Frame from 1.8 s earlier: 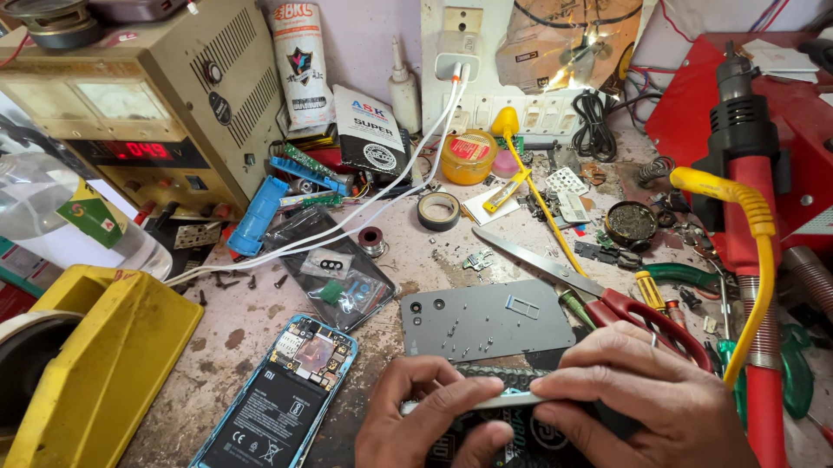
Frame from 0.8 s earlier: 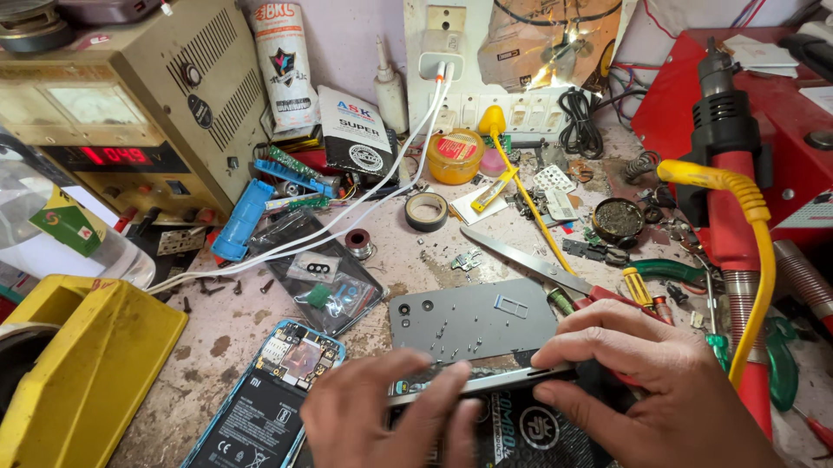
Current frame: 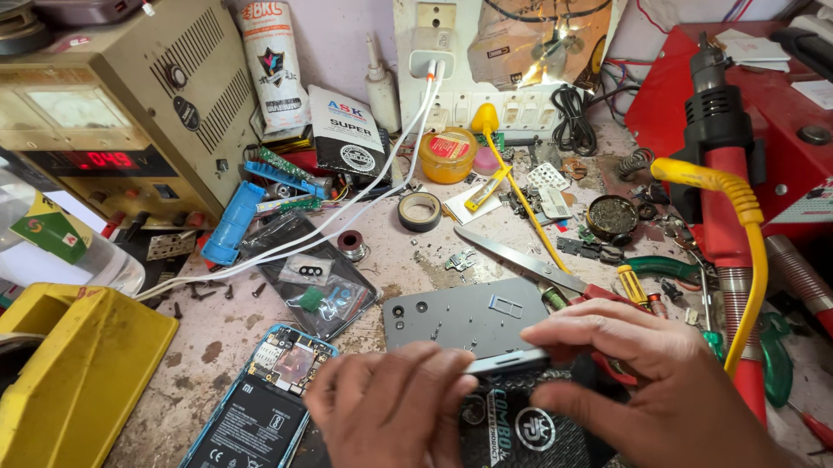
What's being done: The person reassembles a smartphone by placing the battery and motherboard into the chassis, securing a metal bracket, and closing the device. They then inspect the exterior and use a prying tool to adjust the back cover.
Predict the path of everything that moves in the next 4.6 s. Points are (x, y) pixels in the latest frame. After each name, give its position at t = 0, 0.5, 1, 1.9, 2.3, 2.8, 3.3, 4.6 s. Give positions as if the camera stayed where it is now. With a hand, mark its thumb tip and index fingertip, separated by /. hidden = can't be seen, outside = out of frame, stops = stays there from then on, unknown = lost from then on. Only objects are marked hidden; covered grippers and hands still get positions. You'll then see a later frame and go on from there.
smartphone with exposed silver battery: (466, 369) (453, 376) (456, 383) (445, 380) (441, 388) (453, 382) (455, 373) (476, 348)
left hand: (475, 375)/(463, 357) (488, 385)/(483, 357) (493, 386)/(491, 367) (476, 380)/(473, 361) (475, 396)/(469, 367) (497, 396)/(477, 345) (461, 383)/(449, 359) (391, 365)/(392, 346)
right hand: (542, 404)/(535, 346) (541, 395)/(535, 369) (541, 401)/(543, 377) (540, 407)/(533, 359) (541, 402)/(543, 377) (539, 403)/(535, 364) (546, 382)/(545, 358) (571, 364)/(564, 324)

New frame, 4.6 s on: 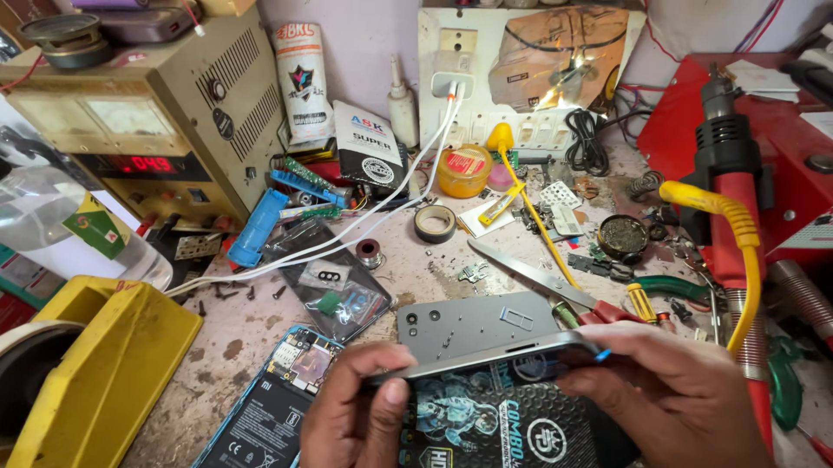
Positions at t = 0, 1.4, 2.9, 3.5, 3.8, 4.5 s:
smartphone with exposed silver battery: (484, 359) (526, 424) (519, 406) (518, 398) stops
left hand: (401, 371)/(402, 353) (566, 447)/(540, 418) (584, 447)/(553, 410) (551, 419)/(519, 396) (552, 428)/(521, 403) (535, 461)/(507, 432)
right hand: (578, 380)/(572, 340) (577, 424)/(582, 398) (576, 434)/(584, 402) (575, 424)/(585, 371) (575, 417)/(580, 380) (577, 417)/(578, 396)

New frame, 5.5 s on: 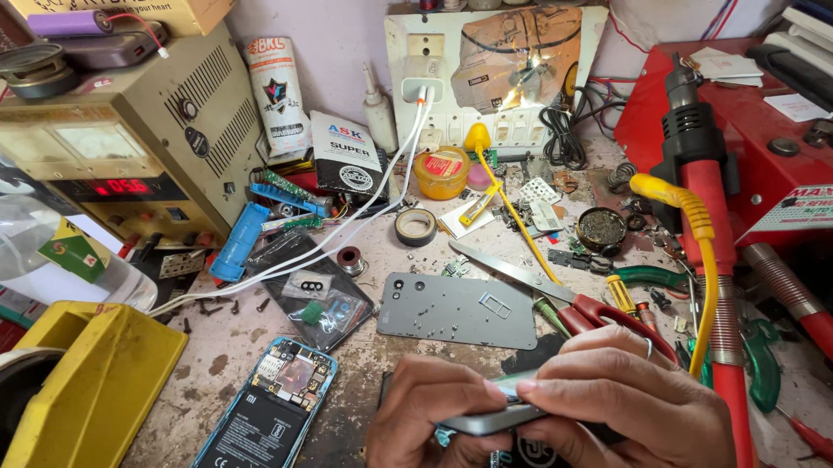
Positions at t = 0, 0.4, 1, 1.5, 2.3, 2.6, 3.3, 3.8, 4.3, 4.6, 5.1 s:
smartphone with exposed silver battery: (501, 406) (504, 393) (511, 385) (512, 386) (486, 375) (488, 377) (472, 373) (469, 355) (487, 347) (452, 365) (474, 386)
left hand: (511, 440)/(488, 398) (424, 399)/(422, 370) (452, 396)/(448, 373) (456, 389)/(453, 374) (421, 389)/(393, 366) (418, 386)/(391, 366) (399, 382)/(373, 364) (348, 383)/(356, 352) (353, 373)/(343, 308) (350, 357)/(311, 285) (407, 357)/(374, 303)
right hand: (522, 433)/(535, 386) (532, 420)/(551, 363) (545, 409)/(552, 367) (541, 406)/(553, 366) (564, 393)/(571, 340) (570, 395)/(578, 354) (583, 391)/(586, 343) (583, 352)/(579, 320) (574, 369)/(575, 337) (524, 443)/(520, 427) (562, 398)/(546, 376)

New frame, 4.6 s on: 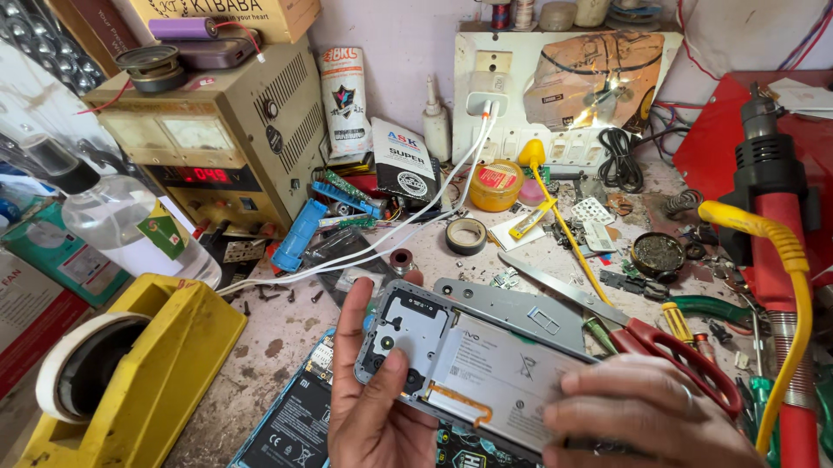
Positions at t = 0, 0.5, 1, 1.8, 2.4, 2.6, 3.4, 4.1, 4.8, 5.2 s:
smartphone with exposed silver battery: (492, 374) (507, 399) (502, 399) (505, 427) (512, 426) (514, 428) (548, 438) stops
left hand: (395, 354)/(361, 281) (446, 361)/(415, 305) (504, 377)/(492, 323) (515, 403)/(534, 389) (504, 400)/(532, 393) (507, 402)/(539, 388) (531, 404)/(564, 396) (534, 385)/(558, 404) (536, 385)/(549, 413) (527, 405)/(568, 379)
right hand: (559, 462)/(557, 445) (596, 423)/(578, 399) (564, 462)/(558, 441) (564, 394)/(548, 373) (566, 397)/(549, 374) (561, 416)/(552, 373) (565, 426)/(560, 375) (558, 412)/(559, 375) (558, 411)/(557, 375) (563, 407)/(567, 345)

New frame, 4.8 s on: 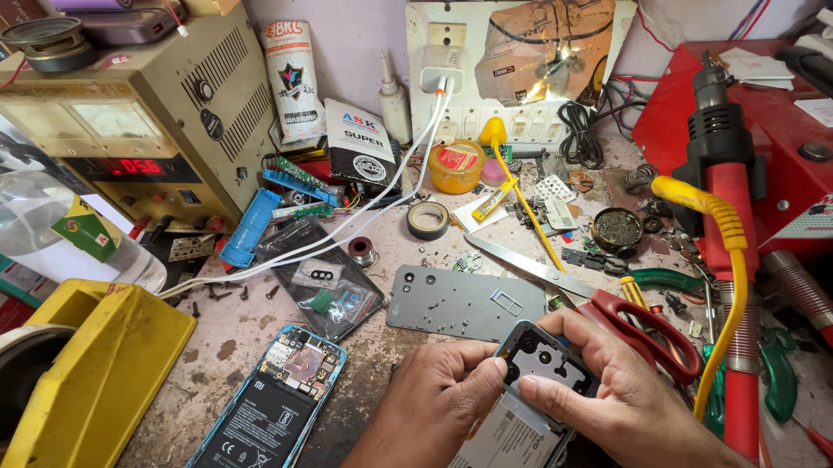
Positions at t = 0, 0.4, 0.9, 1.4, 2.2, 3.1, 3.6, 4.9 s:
smartphone with exposed silver battery: (518, 416) (520, 415) (521, 414) (530, 425) (544, 435) (532, 442) (535, 446) (542, 448)
black metal tweezers: hidden hidden hidden hidden hidden (683, 412) (683, 412) (689, 332)
left hand: (505, 367)/(519, 393) (497, 387)/(536, 358) (516, 407)/(545, 354) (506, 420)/(544, 364) (523, 407)/(550, 394) (514, 417)/(537, 412) (509, 429)/(523, 436) (511, 438)/(544, 441)
right hand: (528, 390)/(527, 354) (533, 386)/(535, 325) (539, 404)/(532, 319) (545, 396)/(525, 330) (533, 395)/(525, 346) (607, 297)/(614, 290) (638, 290)/(642, 276) (737, 301)/(729, 286)

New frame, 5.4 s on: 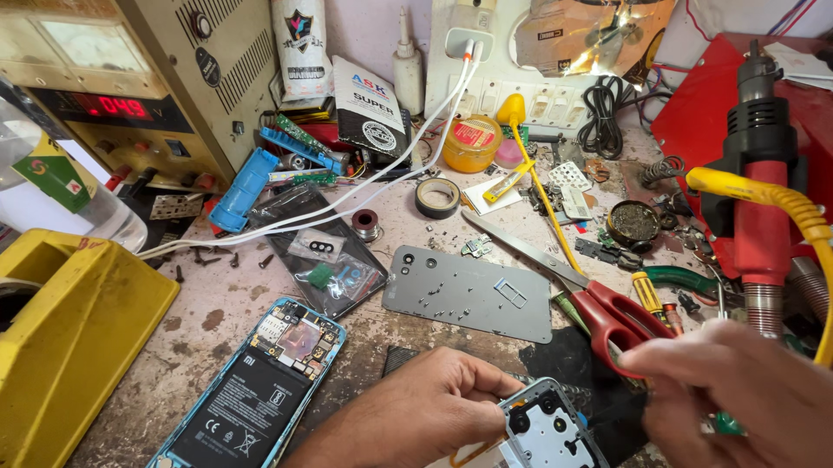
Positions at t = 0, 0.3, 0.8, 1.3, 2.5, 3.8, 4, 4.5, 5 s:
black metal tweezers: (655, 362) (632, 381) (610, 347) (616, 351) (631, 362) (642, 383) (641, 381) (637, 359) (630, 357)
left hand: (503, 428)/(529, 427) (506, 433)/(535, 431) (501, 442)/(540, 441) (498, 445)/(531, 448) (504, 441)/(540, 429) (503, 441)/(544, 434) (501, 444)/(543, 433) (500, 444)/(529, 427) (503, 448)/(536, 432)
right hand: (623, 406)/(607, 370) (598, 406)/(600, 383) (592, 386)/(595, 335) (587, 383)/(612, 338) (586, 394)/(626, 349) (577, 408)/(626, 366) (576, 406)/(625, 364) (585, 387)/(623, 347) (586, 383)/(617, 345)

